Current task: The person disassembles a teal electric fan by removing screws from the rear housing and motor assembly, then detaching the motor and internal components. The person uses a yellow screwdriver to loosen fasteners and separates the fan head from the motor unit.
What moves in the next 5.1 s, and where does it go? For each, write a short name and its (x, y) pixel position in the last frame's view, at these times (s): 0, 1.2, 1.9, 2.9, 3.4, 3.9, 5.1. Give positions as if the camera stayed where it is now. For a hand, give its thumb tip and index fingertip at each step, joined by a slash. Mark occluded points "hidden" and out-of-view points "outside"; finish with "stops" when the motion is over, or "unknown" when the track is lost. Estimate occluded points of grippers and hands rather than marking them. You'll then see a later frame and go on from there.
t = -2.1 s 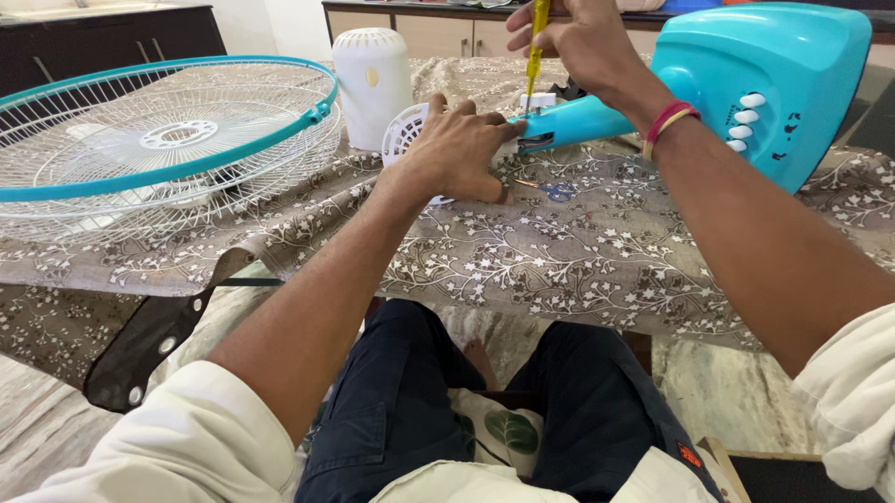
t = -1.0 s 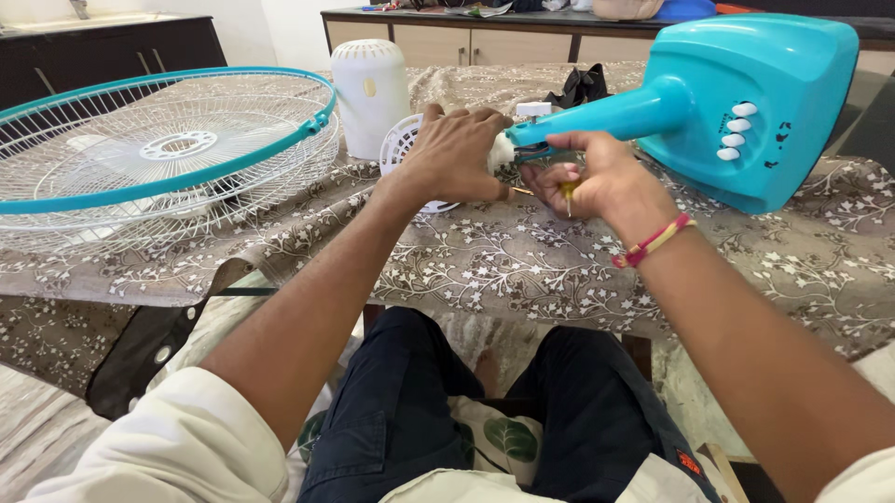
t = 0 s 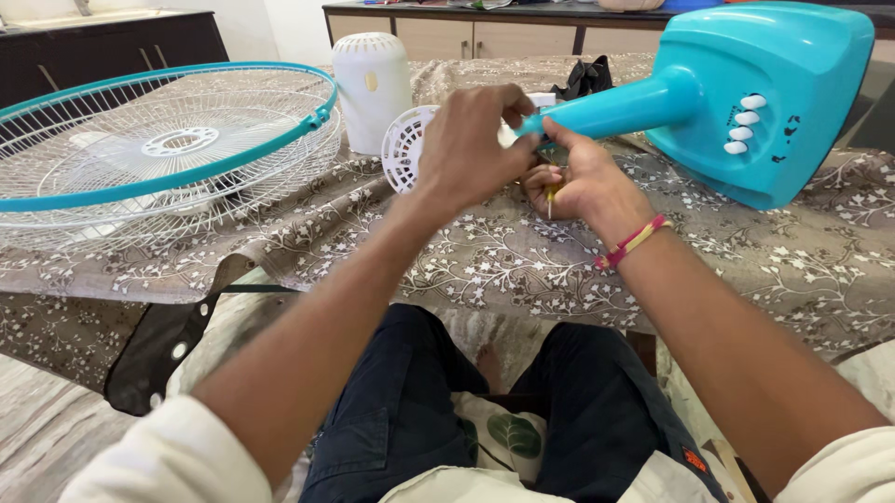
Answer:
yellow screwdriver: (551, 191) (566, 36) (526, 52) (526, 46) stops
left hand: (528, 138)/(526, 111) (508, 147)/(524, 146) (517, 152)/(524, 147) (520, 154)/(526, 147) stops
right hand: (543, 115)/(543, 149) outside (523, 3)/(523, 12) (524, 21)/(517, 8) (514, 54)/(529, 15) (512, 43)/(523, 18) (512, 44)/(503, 33)

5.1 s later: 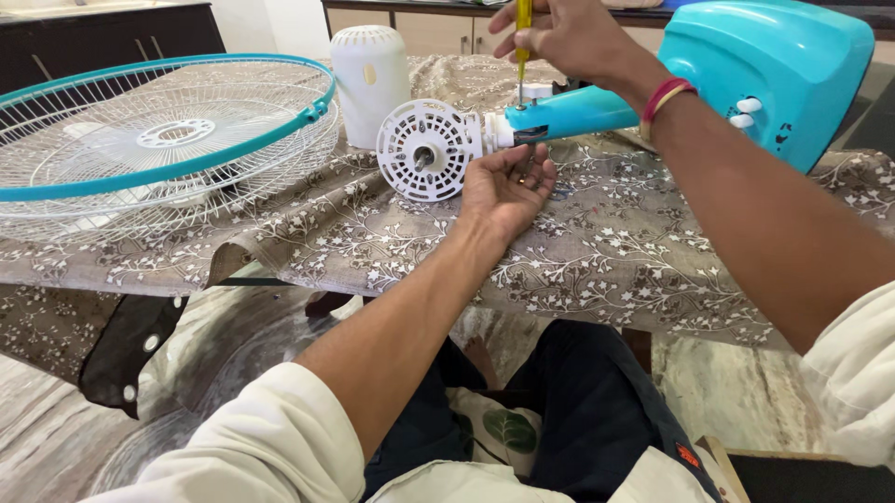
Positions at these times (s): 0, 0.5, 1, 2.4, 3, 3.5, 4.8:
right hand: (514, 37)/(505, 25) (539, 29)/(524, 17) (518, 112)/(510, 95) (519, 110)/(513, 88) (522, 109)/(500, 85) (522, 103)/(521, 84) (528, 35)/(514, 34)

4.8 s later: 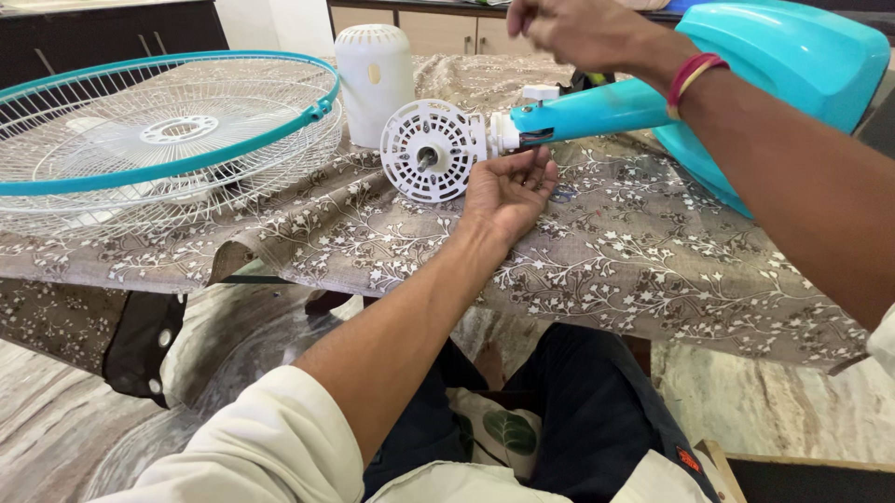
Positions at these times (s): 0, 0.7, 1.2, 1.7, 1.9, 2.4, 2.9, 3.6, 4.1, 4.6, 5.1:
yellow screwdriver: hidden (534, 47) (536, 42) (533, 44) (530, 43) (526, 41) (545, 32) (546, 82) (546, 83) (537, 88) (532, 87)
right hand: (537, 38)/(523, 36) (526, 7)/(515, 15) (521, 4)/(508, 9) (515, 43)/(542, 25) (524, 31)/(515, 28) (528, 16)/(515, 20) (525, 68)/(514, 48) (546, 132)/(527, 100) (545, 128)/(525, 97) (530, 112)/(520, 105) (527, 115)/(517, 97)

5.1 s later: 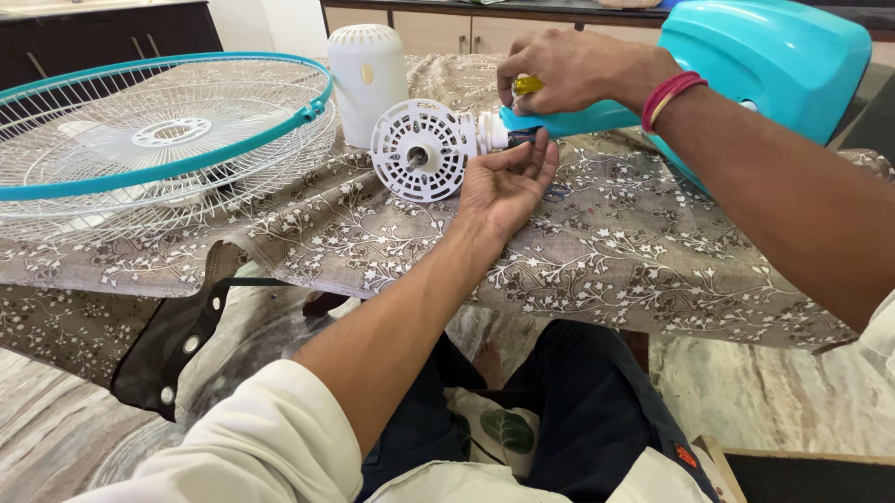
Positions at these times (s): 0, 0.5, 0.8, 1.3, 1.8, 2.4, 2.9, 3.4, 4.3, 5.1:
yellow screwdriver: (527, 85) (520, 86) (520, 90) (520, 96) (516, 84) (517, 77) (524, 66) (531, 73) (586, 120) (629, 189)
teal fan base with neck: (730, 89) (743, 85) (736, 89) (727, 92) (723, 94) (718, 94) (725, 93) (730, 93) (722, 98) (745, 99)
white fan motor assembly: (420, 151) (417, 153) (419, 153) (423, 151) (424, 150) (424, 152) (423, 151) (426, 150) (455, 165) (455, 165)
left hand: (523, 148)/(526, 135) (523, 146)/(520, 126) (523, 142)/(525, 125) (521, 142)/(526, 128) (522, 137)/(526, 126) (521, 137)/(524, 126) (523, 140)/(531, 126) (526, 140)/(534, 127) (535, 136)/(540, 127) (626, 171)/(620, 179)
right hand: (522, 113)/(512, 95) (512, 108)/(508, 86) (512, 108)/(516, 88) (512, 111)/(502, 91) (504, 106)/(515, 85) (498, 98)/(515, 88) (506, 107)/(513, 99) (520, 111)/(516, 89) (549, 137)/(557, 132) (605, 197)/(619, 187)

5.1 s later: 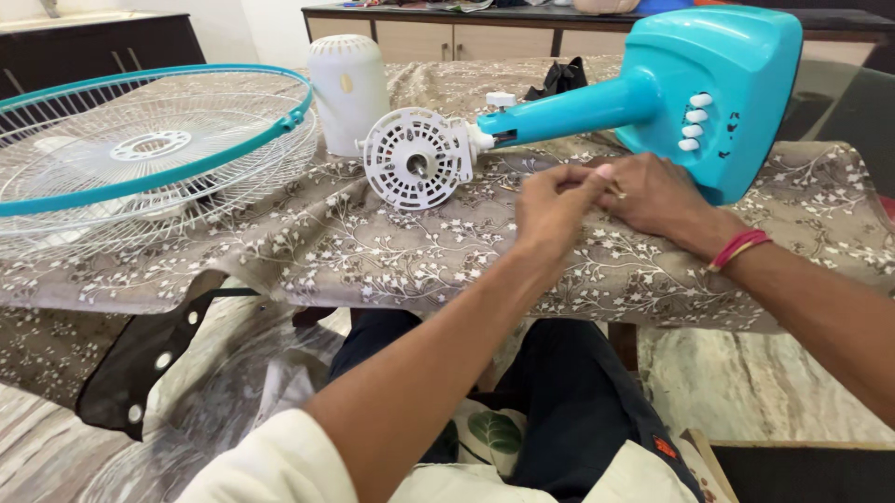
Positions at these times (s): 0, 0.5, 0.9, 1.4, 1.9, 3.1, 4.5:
yellow screwdriver: (613, 189) (619, 178) (625, 169) (601, 179) (526, 91) (412, 124) (427, 142)
left hand: (608, 172)/(602, 180) (671, 172)/(674, 194) (525, 158)/(537, 160) (435, 127)/(435, 120) (376, 153)/(376, 145) stops
right hand: (590, 197)/(603, 188) (649, 198)/(640, 189) (598, 186)/(600, 176) (584, 191)/(584, 186) (477, 118)/(476, 90) (364, 158)/(405, 139) (388, 169)/(383, 135)

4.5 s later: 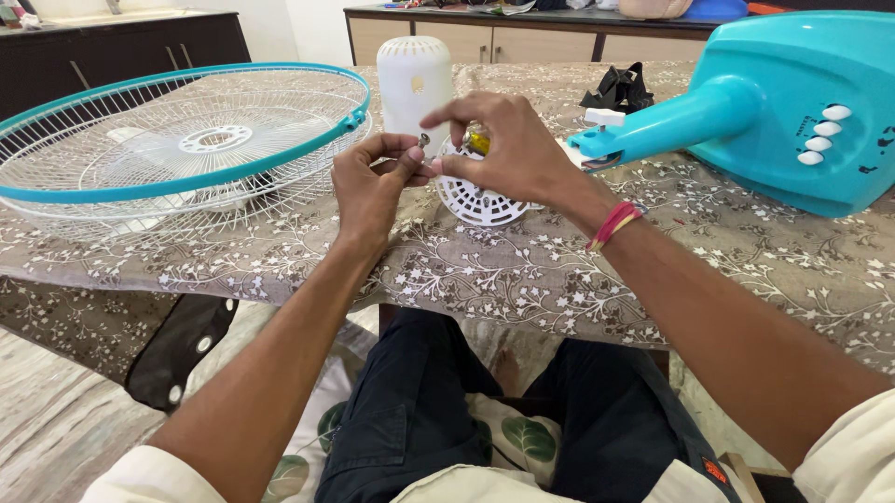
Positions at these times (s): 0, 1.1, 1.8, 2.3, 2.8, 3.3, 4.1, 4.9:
yellow screwdriver: (477, 142) (476, 146) (482, 141) (494, 158) (523, 185) (558, 126) (636, 141) (614, 107)
white fan motor assembly: (484, 175) (484, 175) (484, 175) (484, 175) (484, 175) (500, 142) (500, 123) (507, 128)
left hand: (417, 150)/(417, 142) (416, 155)/(404, 141) (411, 154)/(398, 143) (374, 188)/(368, 174) (381, 187)/(387, 169) (501, 221)/(462, 119) (505, 154)/(451, 77) (517, 170)/(472, 116)
right hand: (436, 169)/(433, 134) (433, 169)/(452, 160) (441, 152)/(467, 178) (446, 175)/(470, 183) (487, 196)/(472, 195) (512, 127)/(505, 113) (630, 100)/(650, 94) (626, 75)/(644, 69)

